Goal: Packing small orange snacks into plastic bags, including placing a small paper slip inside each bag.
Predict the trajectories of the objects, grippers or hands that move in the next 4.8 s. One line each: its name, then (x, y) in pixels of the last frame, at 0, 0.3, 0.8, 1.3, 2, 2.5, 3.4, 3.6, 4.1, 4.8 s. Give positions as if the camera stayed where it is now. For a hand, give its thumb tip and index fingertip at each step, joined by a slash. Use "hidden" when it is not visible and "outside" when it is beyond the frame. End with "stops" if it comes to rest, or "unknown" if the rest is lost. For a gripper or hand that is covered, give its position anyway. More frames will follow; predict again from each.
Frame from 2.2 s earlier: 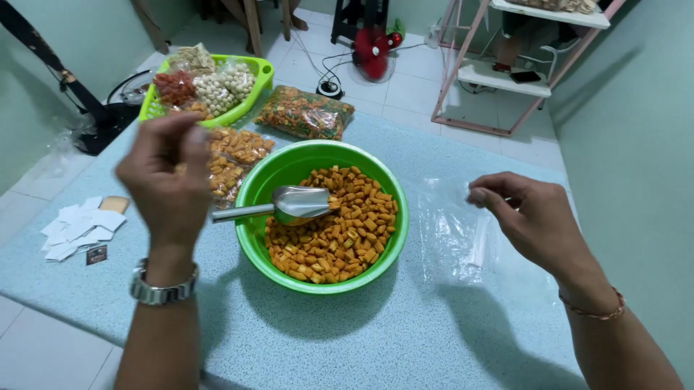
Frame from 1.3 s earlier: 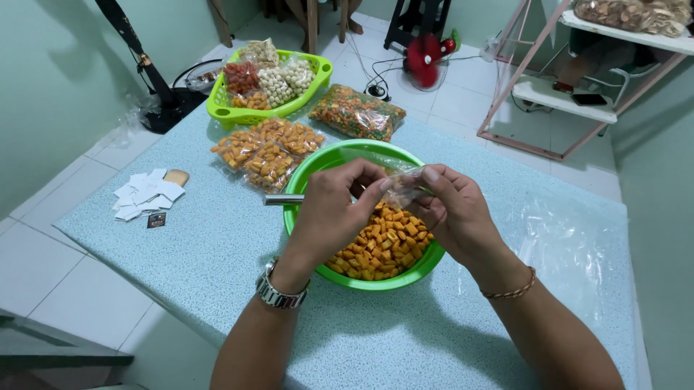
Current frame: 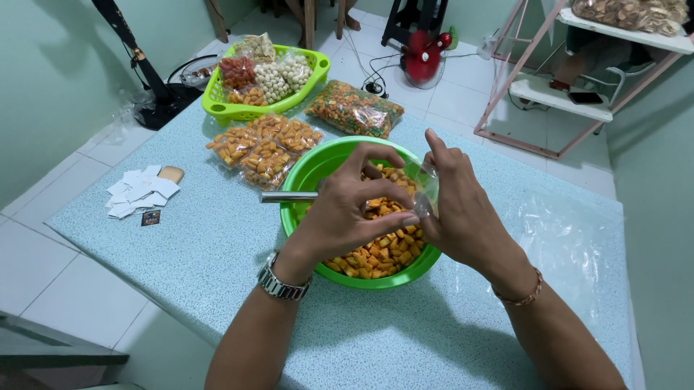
small clear plastic bag: (423, 190) (411, 190) (405, 198) (410, 212) (399, 180) (415, 203) (409, 196) (406, 200) (409, 211) (406, 176)
left hand: (416, 218)/(417, 204) (406, 217)/(406, 210) (397, 245)/(413, 206) (389, 240)/(409, 227) (369, 211)/(388, 194) (406, 228)/(430, 211) (392, 228)/(412, 213) (396, 235)/(413, 217) (389, 233)/(402, 226) (385, 218)/(403, 205)
right hand: (427, 200)/(430, 131) (440, 204)/(426, 136) (457, 229)/(413, 167) (454, 239)/(412, 182) (534, 146)/(499, 125) (415, 230)/(397, 159) (421, 231)/(401, 159) (415, 235)/(390, 160) (458, 252)/(416, 181) (463, 162)/(461, 134)

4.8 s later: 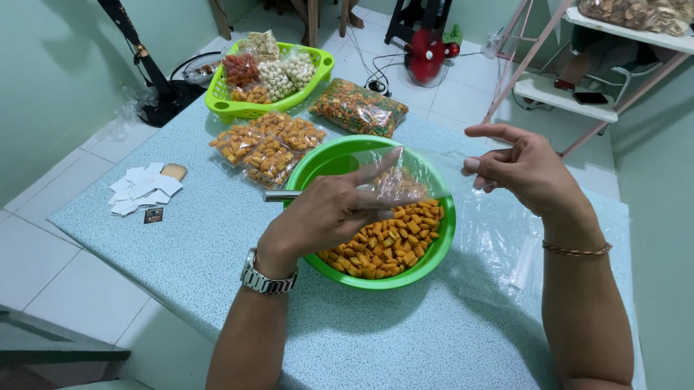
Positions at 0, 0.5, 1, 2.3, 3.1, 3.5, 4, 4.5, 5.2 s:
small clear plastic bag: (410, 177) (415, 200) (415, 196) (412, 200) (413, 214) (408, 206) (413, 179) (400, 171) (403, 168)
metal scoop: (295, 195) (295, 195) (295, 195) (295, 195) (295, 195) (295, 195) (345, 195) (296, 133) (315, 191)
left hand: (389, 219)/(407, 206) (407, 239)/(431, 224) (398, 231)/(416, 196) (380, 220)/(384, 211) (402, 241)/(407, 227) (394, 226)/(398, 226) (356, 224)/(334, 176) (316, 180)/(334, 160) (333, 219)/(344, 191)
right hand: (468, 164)/(466, 135) (427, 253)/(419, 150) (425, 230)/(404, 165) (475, 207)/(425, 167) (411, 261)/(389, 175) (415, 240)/(395, 167) (420, 205)/(412, 138) (401, 191)/(410, 138) (405, 184)/(416, 139)

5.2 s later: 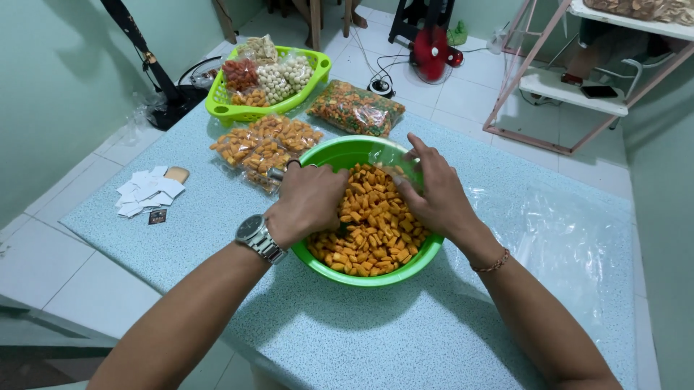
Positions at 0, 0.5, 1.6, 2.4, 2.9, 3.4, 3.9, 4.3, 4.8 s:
small clear plastic bag: (396, 166) (394, 167) (387, 179) (389, 187) (395, 189) (399, 190) (407, 204) (405, 206) (403, 212)
metal scoop: (309, 190) (331, 192) (296, 171) (318, 174) (343, 169) (352, 166) (366, 170) (365, 166) (366, 163)
left hand: (328, 216)/(339, 189) (339, 223)/(336, 174) (293, 209)/(292, 147) (311, 201)/(323, 144) (333, 206)/(346, 152) (328, 202)/(350, 144) (358, 203)/(388, 142) (336, 163)/(387, 130) (348, 166)/(389, 127)
right hand: (397, 181)/(408, 137) (391, 187)/(405, 136) (389, 201)/(393, 145) (385, 213)/(381, 154) (385, 213)/(381, 155) (386, 209)/(382, 156) (391, 198)/(386, 155) (397, 187)/(387, 146) (402, 194)/(391, 151)

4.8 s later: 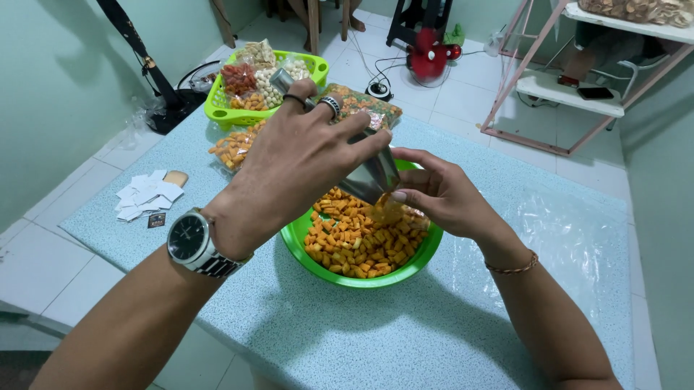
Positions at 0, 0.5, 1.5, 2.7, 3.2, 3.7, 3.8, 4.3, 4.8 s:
small clear plastic bag: (397, 213) (404, 193) (399, 174) (367, 185) (366, 202) (363, 192) (365, 192) (363, 199) (360, 207)
metal scoop: (358, 165) (324, 175) (281, 201) stops
left hand: (341, 168)/(382, 129) (310, 209)/(321, 153) (428, 208)/(419, 184) (365, 200)/(370, 168) (361, 187)/(368, 161) (368, 202)/(344, 159) (366, 200)/(341, 162) (347, 186)/(336, 148) (354, 193)/(362, 179)
right hand: (396, 195)/(385, 153) (419, 166)/(426, 135) (431, 205)/(432, 123) (370, 199)/(367, 177) (375, 192)/(366, 169) (377, 193)/(373, 190) (379, 196)/(378, 196) (376, 196)/(368, 190) (368, 206)/(360, 203)

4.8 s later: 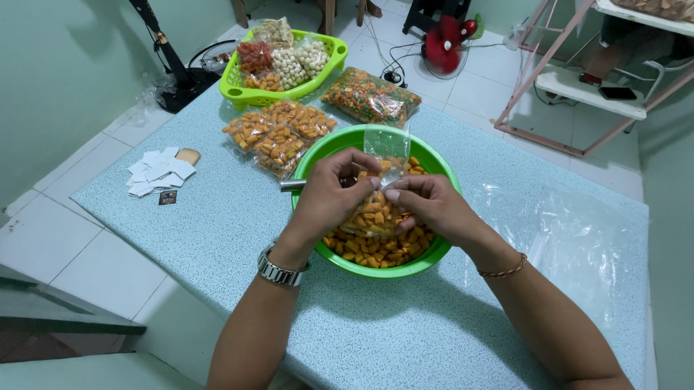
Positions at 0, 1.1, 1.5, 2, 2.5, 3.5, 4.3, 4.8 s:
small clear plastic bag: (380, 195) (385, 205) (380, 205) (382, 206) (387, 206) (384, 214) (386, 188) (390, 177)
left hand: (376, 181)/(386, 166) (367, 183)/(378, 177) (383, 192)/(377, 181) (365, 179)/(385, 165) (367, 186)/(397, 174) (371, 195)/(388, 154) (370, 168)/(351, 124) (391, 191)/(373, 141)
right hand: (388, 195)/(379, 191) (392, 191)/(373, 171) (389, 200)/(372, 188) (393, 197)/(374, 186) (389, 188)/(380, 196) (397, 194)/(383, 208) (386, 218)/(377, 157) (394, 202)/(387, 169)

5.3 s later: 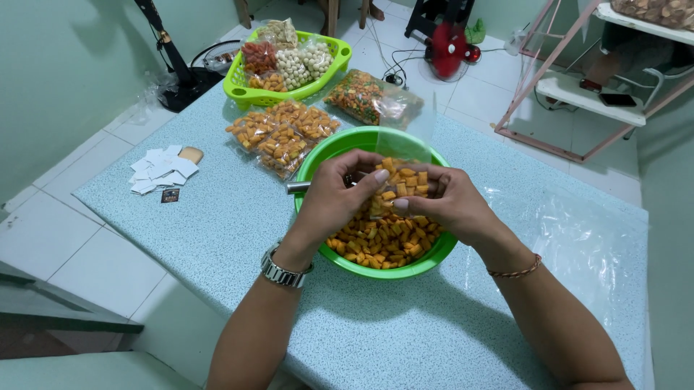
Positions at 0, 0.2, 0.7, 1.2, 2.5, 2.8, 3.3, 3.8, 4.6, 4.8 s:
small clear plastic bag: (400, 180) (400, 180) (397, 195) (396, 190) (388, 181) (388, 175) (313, 130) (270, 141) (224, 153) (225, 157)
left hand: (385, 173)/(386, 162) (389, 175)/(386, 164) (375, 167)/(392, 156) (361, 178)/(401, 169) (391, 177)/(400, 154) (393, 180)/(392, 148) (293, 137)/(287, 108) (220, 170)/(228, 140) (242, 183)/(233, 162) (224, 216)/(215, 198)
right hand: (397, 207)/(393, 167) (397, 207)/(393, 171) (415, 176)/(397, 160) (428, 171)/(402, 169) (399, 199)/(395, 149) (404, 193)/(398, 174) (421, 177)/(412, 153) (414, 185)/(399, 170) (602, 177)/(579, 154) (509, 224)/(504, 216)

